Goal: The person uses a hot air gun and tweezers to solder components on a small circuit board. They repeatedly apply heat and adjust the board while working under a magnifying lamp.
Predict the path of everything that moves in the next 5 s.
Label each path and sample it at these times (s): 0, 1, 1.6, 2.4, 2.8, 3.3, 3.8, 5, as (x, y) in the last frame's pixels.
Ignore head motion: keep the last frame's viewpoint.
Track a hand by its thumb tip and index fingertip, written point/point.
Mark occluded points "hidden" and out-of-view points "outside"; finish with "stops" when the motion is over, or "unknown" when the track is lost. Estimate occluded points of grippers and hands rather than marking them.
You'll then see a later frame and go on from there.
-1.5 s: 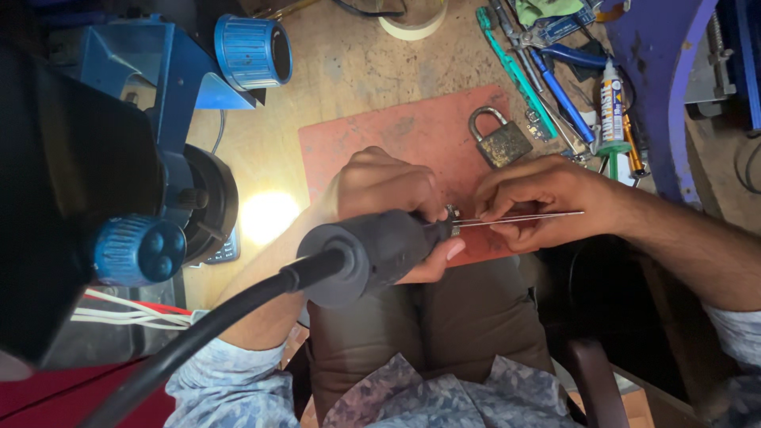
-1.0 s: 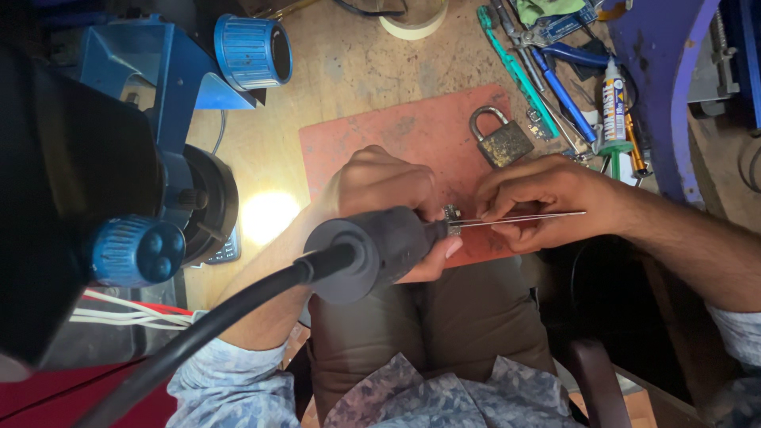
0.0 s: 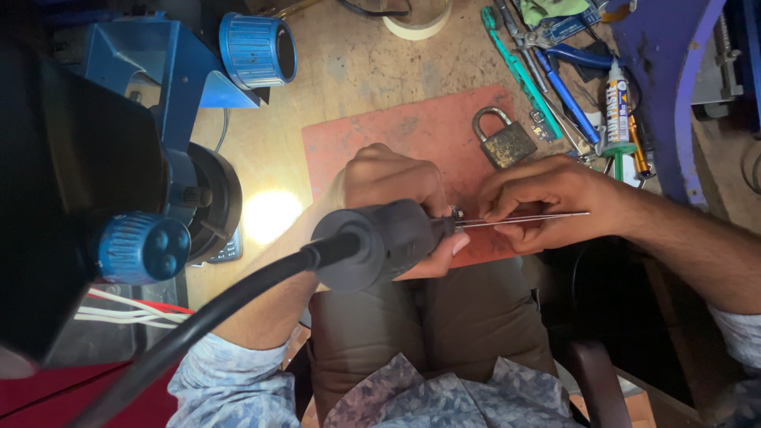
black hot air gun: (383, 241) (382, 240) (383, 236) (374, 234) (369, 234) (367, 231) (371, 230) (384, 236)
left hand: (455, 239)/(428, 218) (453, 241)/(427, 216) (454, 239)/(429, 214) (452, 235)/(417, 210) (453, 222)/(402, 212) (451, 220)/(399, 203) (442, 222)/(392, 206) (443, 225)/(392, 205)

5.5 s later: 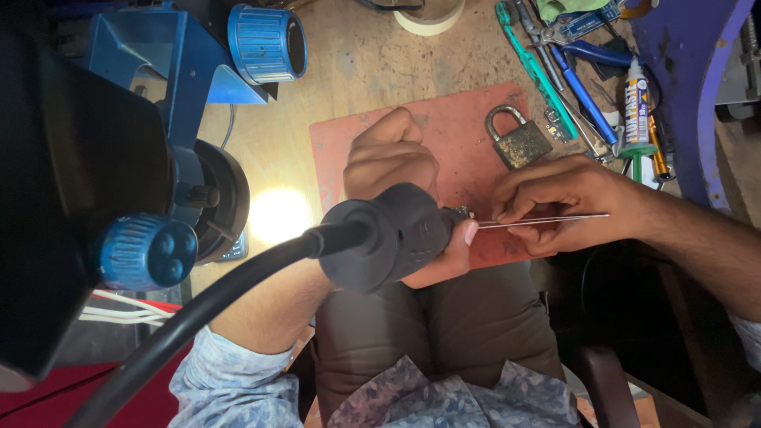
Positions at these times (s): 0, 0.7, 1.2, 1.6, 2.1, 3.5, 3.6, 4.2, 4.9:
left hand: (456, 223)/(401, 210) (461, 229)/(406, 211) (460, 225)/(407, 208) (464, 226)/(410, 209) stops

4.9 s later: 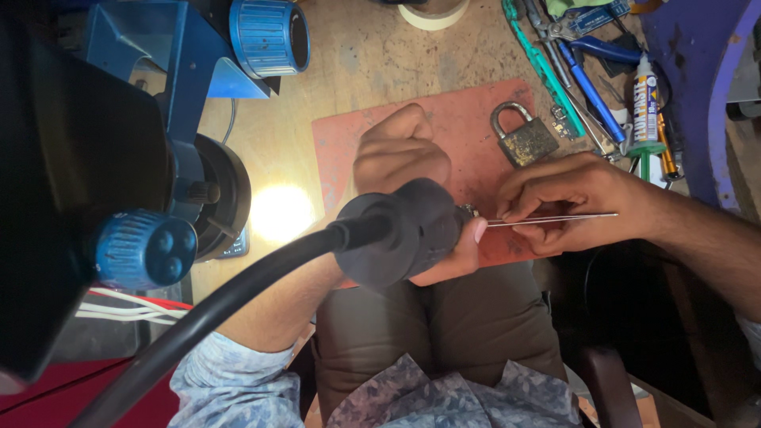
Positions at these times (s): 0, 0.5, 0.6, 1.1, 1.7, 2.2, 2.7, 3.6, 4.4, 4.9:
black hot air gun: (400, 232) (401, 239) (401, 238) (395, 232) (389, 231) (385, 234) (379, 238) (377, 238) (386, 250) (390, 249)
metal tweezers: (548, 219) (547, 219) (548, 219) (545, 218) (548, 216) (549, 217) (551, 216) (566, 191) (538, 227) (538, 225)
left hand: (464, 221)/(418, 205) (464, 226)/(415, 207) (466, 224)/(418, 206) (464, 226)/(413, 206) (461, 222)/(410, 203) (458, 224)/(410, 206) (458, 228)/(408, 210) (457, 224)/(409, 208) (455, 239)/(403, 211) (459, 238)/(404, 210)
right hand: (525, 242)/(519, 222) (522, 239)/(519, 222) (523, 238)/(520, 220) (523, 237)/(518, 221) (522, 235)/(519, 222) (525, 239)/(519, 221) (524, 235)/(523, 219) (553, 216)/(541, 189) (516, 244)/(508, 226) (517, 243)/(507, 228)

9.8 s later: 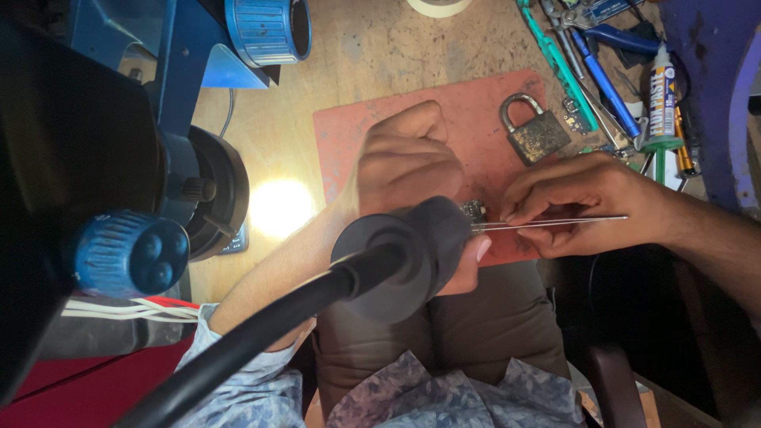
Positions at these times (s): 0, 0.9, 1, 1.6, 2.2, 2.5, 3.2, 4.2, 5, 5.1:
black hot air gun: (404, 257) (403, 259) (403, 251) (401, 247) (400, 249) (399, 250) (402, 258) (375, 249) (364, 220) (375, 220)
metal tweezers: (551, 222) (553, 224) (555, 224) (556, 222) (556, 222) (555, 222) (554, 220) (595, 185) (603, 201) (595, 207)
left hand: (470, 241)/(418, 214) (478, 240)/(423, 212) (478, 236)/(422, 207) (478, 236)/(421, 206) (474, 235)/(416, 203) (476, 235)/(416, 206) (477, 247)/(426, 214) (478, 238)/(424, 213) (488, 241)/(446, 182) (494, 241)/(448, 188)
right hand: (530, 244)/(517, 223) (529, 243)/(520, 224) (530, 245)/(521, 224) (530, 242)/(526, 224) (529, 240)/(524, 223) (531, 240)/(523, 223) (531, 242)/(522, 222) (572, 204)/(567, 184) (581, 221)/(577, 199) (577, 226)/(570, 202)

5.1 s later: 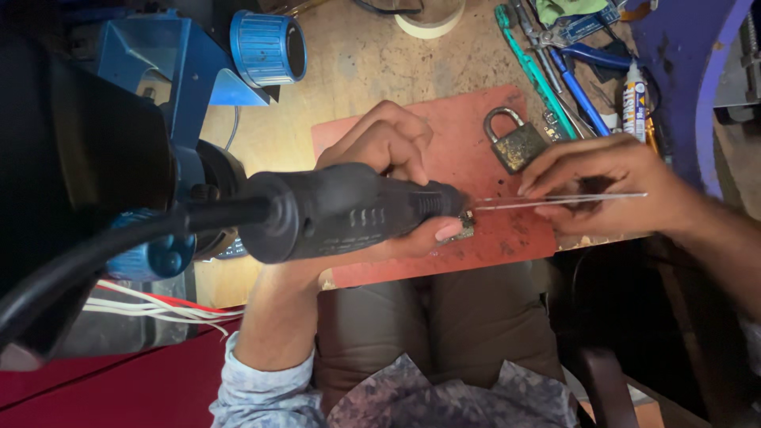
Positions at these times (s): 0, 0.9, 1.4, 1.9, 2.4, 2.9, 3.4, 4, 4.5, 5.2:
black hot air gun: (351, 213) (333, 177) (328, 199) (337, 200) (340, 203) (338, 201) (343, 205) (348, 211) (360, 222) (350, 229)
metal tweezers: (559, 201) (547, 191) (541, 197) (537, 197) (529, 197) (536, 198) stops
left hand: (458, 227)/(412, 182) (437, 204)/(370, 112) (432, 222)/(339, 111) (441, 235)/(298, 121) (432, 246)/(318, 130) (431, 245)/(326, 137) (436, 245)/(329, 139) (444, 245)/(339, 137) (449, 243)/(372, 143) (447, 249)/(360, 150)

